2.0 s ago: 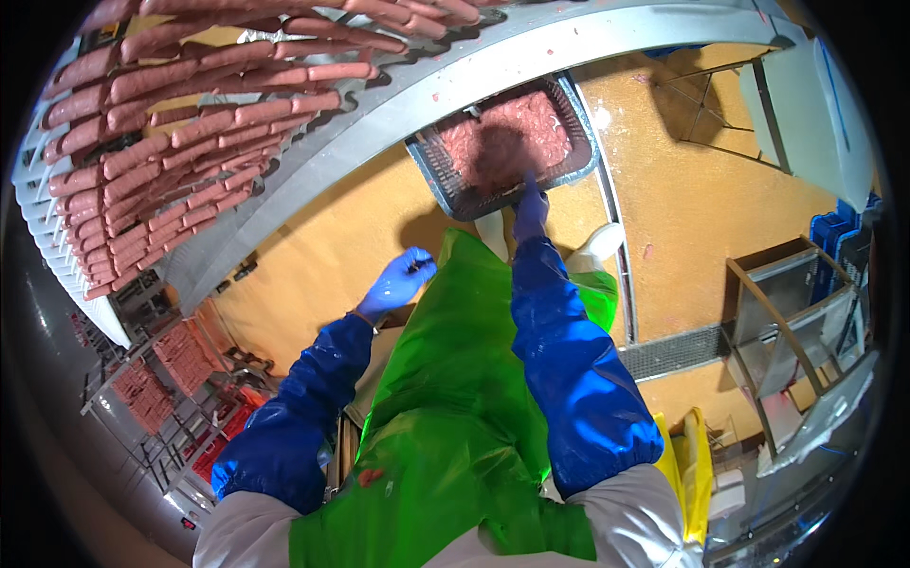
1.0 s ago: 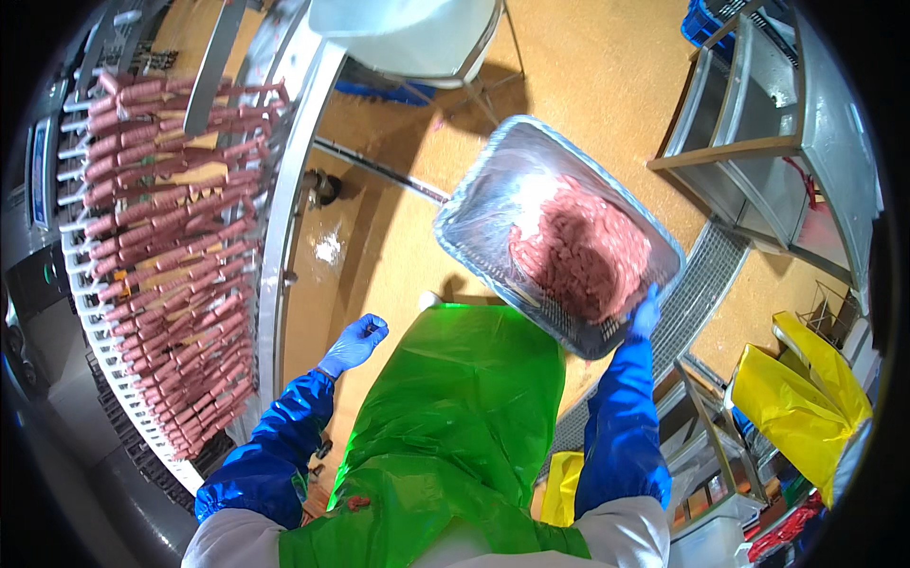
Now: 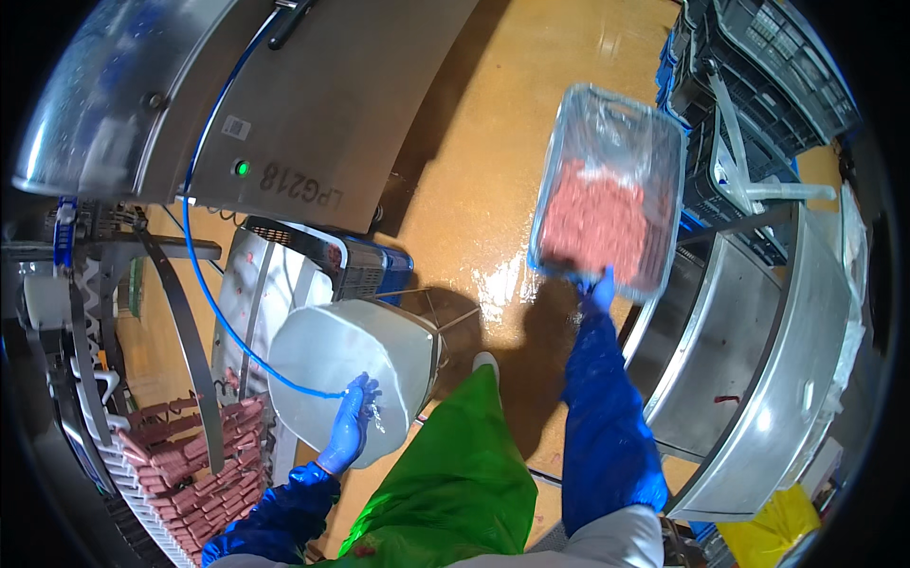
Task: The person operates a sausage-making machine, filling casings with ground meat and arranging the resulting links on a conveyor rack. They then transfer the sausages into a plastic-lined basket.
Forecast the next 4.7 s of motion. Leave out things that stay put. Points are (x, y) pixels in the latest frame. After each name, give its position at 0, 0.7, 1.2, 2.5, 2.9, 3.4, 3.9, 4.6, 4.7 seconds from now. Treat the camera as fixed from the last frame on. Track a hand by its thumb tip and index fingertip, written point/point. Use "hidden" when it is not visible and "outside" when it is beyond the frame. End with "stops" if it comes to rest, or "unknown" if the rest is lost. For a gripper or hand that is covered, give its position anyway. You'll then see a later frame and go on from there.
dark grey perforated plastic crate: (609, 196) outside outside outside outside outside hidden hidden hidden
clear plastic liner bag: (611, 173) outside outside outside outside outside hidden hidden hidden
pile of pink sausage meat scraps: (594, 224) outside outside outside outside outside outside hidden hidden
blue plastic crate: (536, 264) outside stops
left hand: (350, 389)/(365, 377) (511, 18)/(510, 17) (479, 10)/(479, 16) outside outside outside outside outside outside
right hand: (601, 264)/(591, 269) (593, 37)/(577, 37) (609, 24)/(599, 35) outside outside/(650, 0) outside unknown

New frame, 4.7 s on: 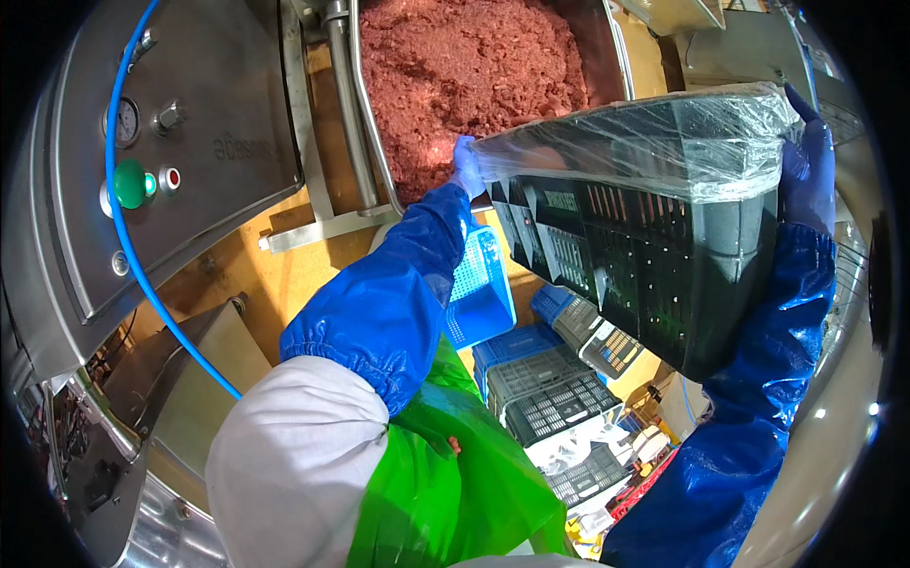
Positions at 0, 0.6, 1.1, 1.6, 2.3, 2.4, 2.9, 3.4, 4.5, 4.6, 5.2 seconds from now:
dark grey perforated plastic crate: (643, 227) (651, 255) (648, 235) (737, 269) (678, 313) (675, 328) (632, 371) (519, 338) stops
clear plastic liner bag: (654, 142) (640, 175) (592, 107) (705, 83) (681, 295) (696, 321) (627, 442) (503, 366) (469, 333) (465, 330) (466, 325)
pile of pink sausage meat scraps: (578, 262) (605, 153) (509, 93) (459, 125) (459, 125) (459, 125) (459, 125) (459, 125) hidden hidden hidden
left hand: (472, 135)/(497, 135) (465, 165)/(494, 160) (485, 173)/(512, 168) (544, 58)/(576, 58) (616, 51)/(630, 58) (677, 142)/(682, 144) (651, 272)/(664, 259) (439, 261)/(434, 248) (471, 277)/(468, 259) (471, 271)/(467, 254) (467, 243)/(462, 236)
right hand: (819, 117)/(788, 91) (779, 63)/(726, 36) unknown

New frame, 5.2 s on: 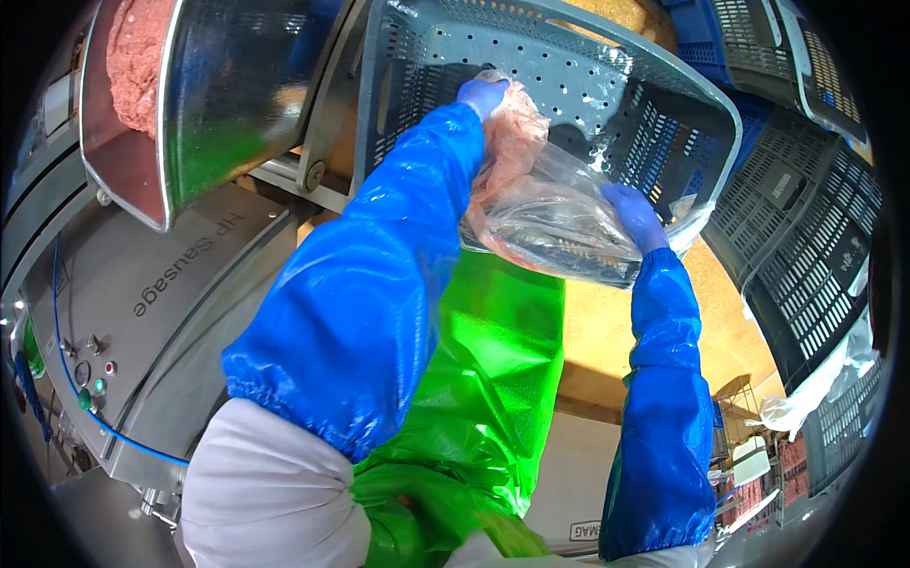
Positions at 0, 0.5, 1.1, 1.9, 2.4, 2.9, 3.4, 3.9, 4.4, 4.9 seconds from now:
clear plastic liner bag: (547, 192) (550, 184) (587, 203) (572, 207) (580, 212) (548, 136) (531, 177) (537, 183) (561, 188) (554, 180)
left hand: (473, 78)/(465, 77) (402, 183)/(414, 174) (506, 129)/(509, 111) (655, 252)/(671, 230) (348, 226)/(357, 207) (351, 32)/(350, 20) (317, 211)/(337, 202) (368, 236)/(351, 225) (410, 204)/(432, 190) (367, 213)/(356, 210)
right hand: (589, 174)/(587, 177) (666, 212)/(661, 206) (707, 227)/(706, 227) (704, 259)/(706, 251) (771, 235)/(773, 226) (716, 114)/(720, 113) (705, 234)/(701, 230) (686, 323)/(688, 325) (703, 358)/(706, 356) (634, 325)/(641, 325)

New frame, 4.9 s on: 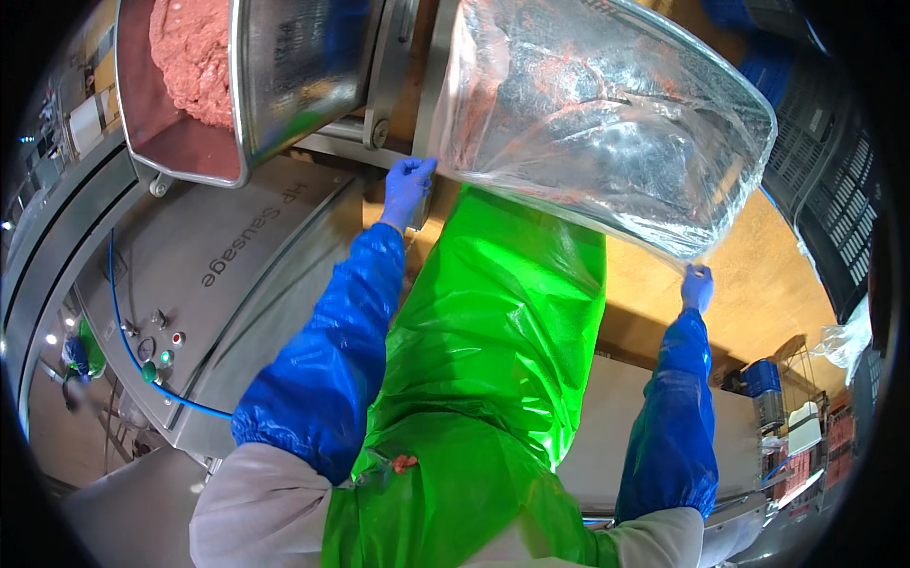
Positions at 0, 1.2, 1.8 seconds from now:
dark grey perforated plastic crate: (609, 121) (762, 247) (815, 310)
clear plastic liner bag: (604, 125) (735, 234) (791, 296)
left hand: (433, 165)/(420, 164) (669, 233)/(667, 166) unknown
right hand: (690, 267)/(697, 268) (708, 261)/(727, 253) (741, 241)/(733, 248)

